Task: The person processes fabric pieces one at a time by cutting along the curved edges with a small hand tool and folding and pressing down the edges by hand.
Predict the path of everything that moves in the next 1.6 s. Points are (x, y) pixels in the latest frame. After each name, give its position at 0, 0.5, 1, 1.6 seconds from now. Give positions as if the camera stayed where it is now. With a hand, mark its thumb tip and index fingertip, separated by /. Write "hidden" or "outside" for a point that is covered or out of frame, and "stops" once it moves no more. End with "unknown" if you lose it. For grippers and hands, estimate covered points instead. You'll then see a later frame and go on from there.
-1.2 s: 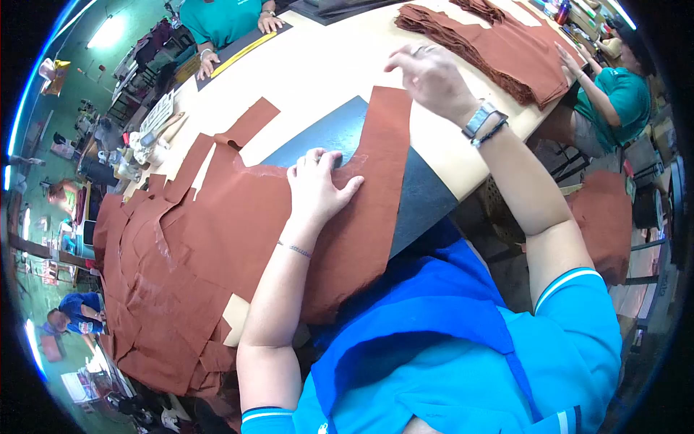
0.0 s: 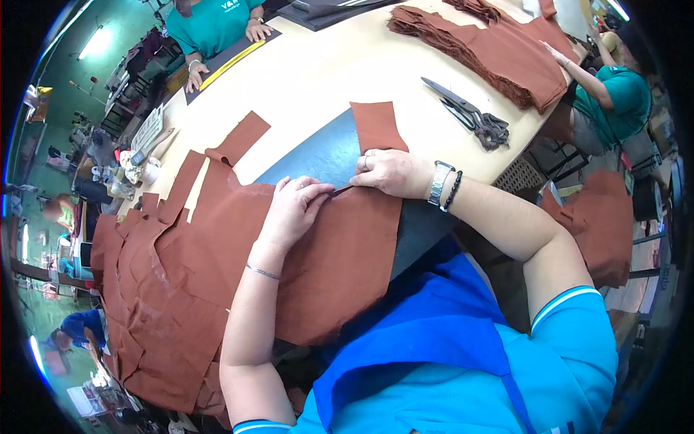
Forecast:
rust-brown fabric piece: (336, 245) (329, 252) (324, 254) (322, 253)
left hand: (322, 196)/(328, 191) (309, 202)/(321, 195) (294, 201)/(306, 196) (288, 200)/(296, 193)
right hand: (368, 183)/(356, 182) (360, 199)/(345, 188) (348, 206)/(333, 192) (336, 203)/(314, 193)

